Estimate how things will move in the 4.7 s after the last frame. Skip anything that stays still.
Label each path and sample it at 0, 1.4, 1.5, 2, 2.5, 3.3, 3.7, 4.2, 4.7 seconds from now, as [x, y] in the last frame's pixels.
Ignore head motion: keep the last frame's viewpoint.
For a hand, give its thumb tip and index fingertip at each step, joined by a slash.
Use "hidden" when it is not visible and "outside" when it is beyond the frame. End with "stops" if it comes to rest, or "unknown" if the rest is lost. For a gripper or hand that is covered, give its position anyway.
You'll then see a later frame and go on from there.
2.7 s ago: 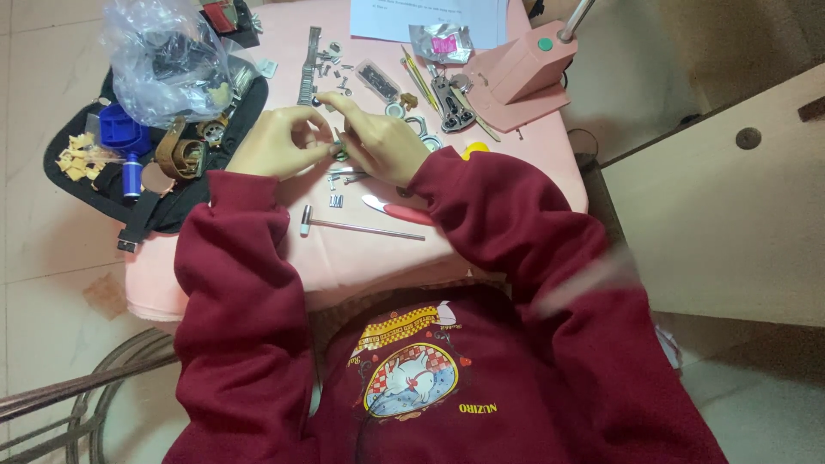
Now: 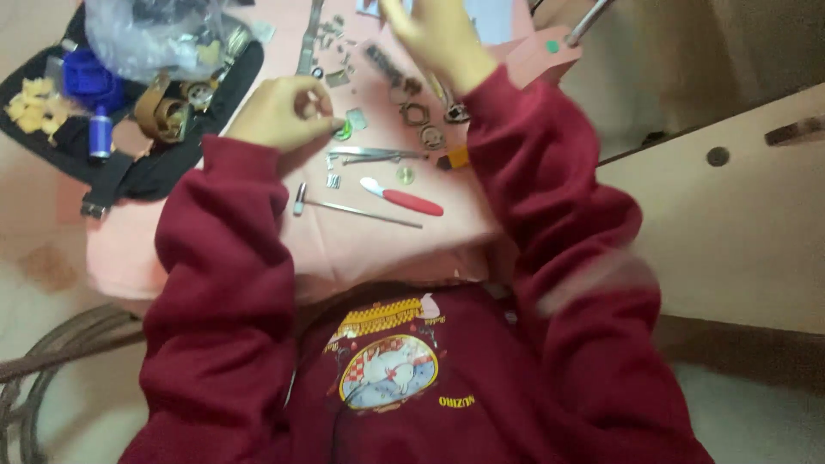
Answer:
small precision screwdriver: hidden [366, 106] [366, 107] [346, 105] stops

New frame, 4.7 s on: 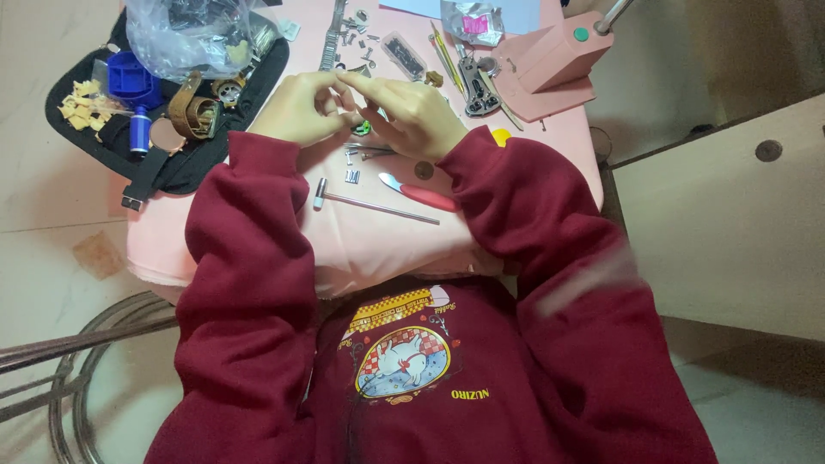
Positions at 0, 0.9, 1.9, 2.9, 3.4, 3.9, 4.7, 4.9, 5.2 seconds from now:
right hand: [365, 103]/[344, 75] [364, 104]/[351, 80] [368, 106]/[346, 84] [369, 97]/[354, 71] [367, 98]/[352, 70] [368, 92]/[348, 63] stops

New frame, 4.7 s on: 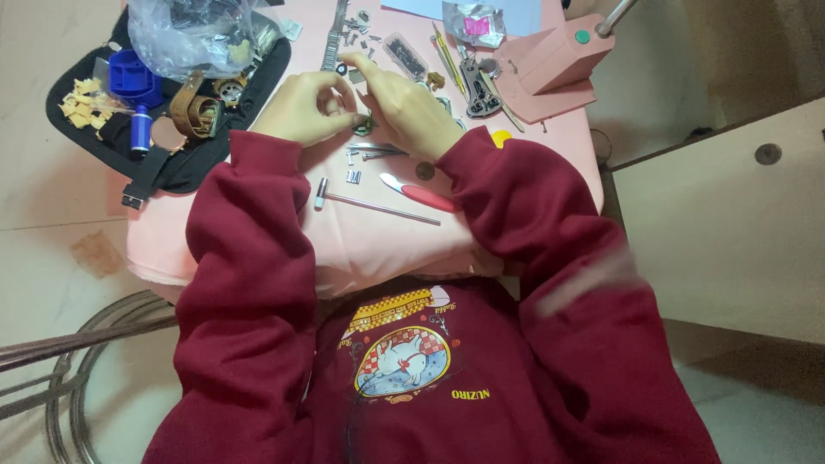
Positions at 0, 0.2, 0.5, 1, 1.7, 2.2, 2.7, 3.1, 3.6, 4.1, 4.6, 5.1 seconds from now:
right hand: [372, 95]/[346, 59] [372, 93]/[346, 57] [366, 95]/[343, 62] [366, 105]/[342, 56] [364, 92]/[354, 74] [371, 109]/[344, 80] [366, 98]/[349, 76] [368, 105]/[344, 75] [362, 95]/[345, 68] [373, 95]/[342, 54] [370, 103]/[343, 48] [372, 103]/[349, 40]

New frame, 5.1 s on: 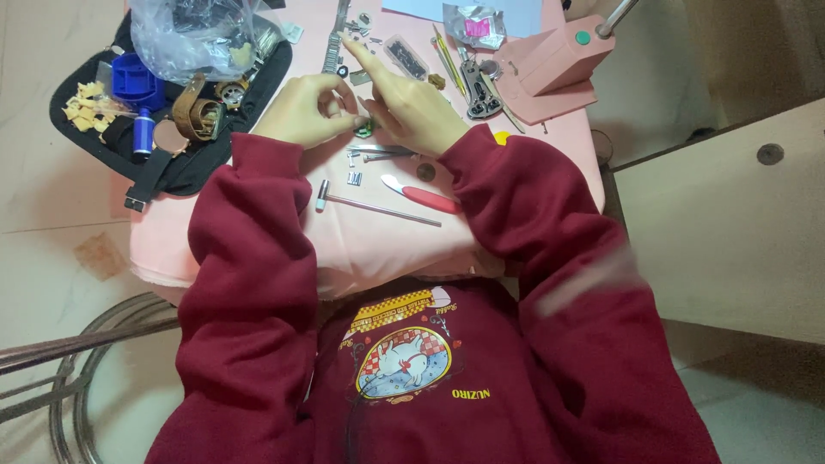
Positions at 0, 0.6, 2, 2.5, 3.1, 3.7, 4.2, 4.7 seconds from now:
metal tweezers: [380, 148] [380, 148] [405, 138] [436, 129] [434, 137] [419, 124] [405, 120] [404, 122]
right hand: [373, 104]/[350, 43] [379, 84]/[363, 30] [395, 148]/[407, 134] [450, 135]/[431, 121] [443, 141]/[440, 135] [426, 127]/[426, 124] [410, 124]/[410, 120] [409, 124]/[409, 122]

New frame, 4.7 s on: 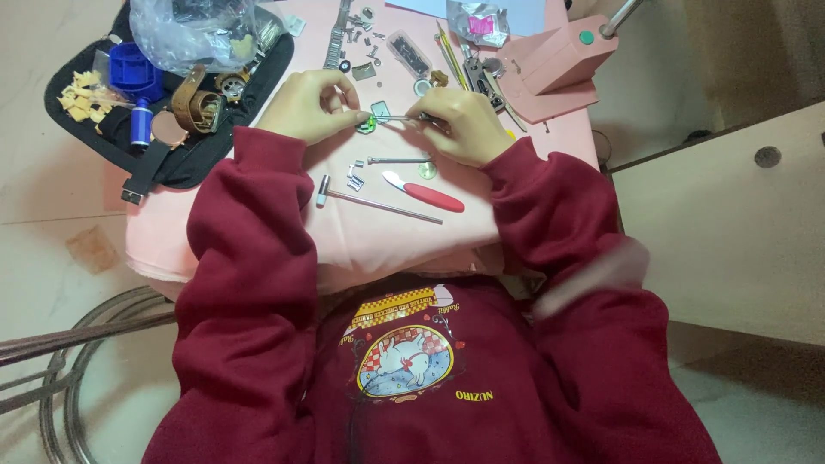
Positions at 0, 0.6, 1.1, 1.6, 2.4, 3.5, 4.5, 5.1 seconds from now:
small precision screwdriver: hidden hidden hidden hidden [390, 60] [380, 91] [386, 90] [389, 96]
metal tweezers: [406, 119] [406, 119] [407, 118] [394, 144] [388, 140] stops
right hand: [412, 120]/[411, 118] [415, 121]/[413, 119] [413, 121]/[413, 118] [397, 149]/[399, 140] [370, 66]/[373, 76] [374, 89]/[376, 94] [375, 101]/[381, 100] [370, 108]/[378, 106]

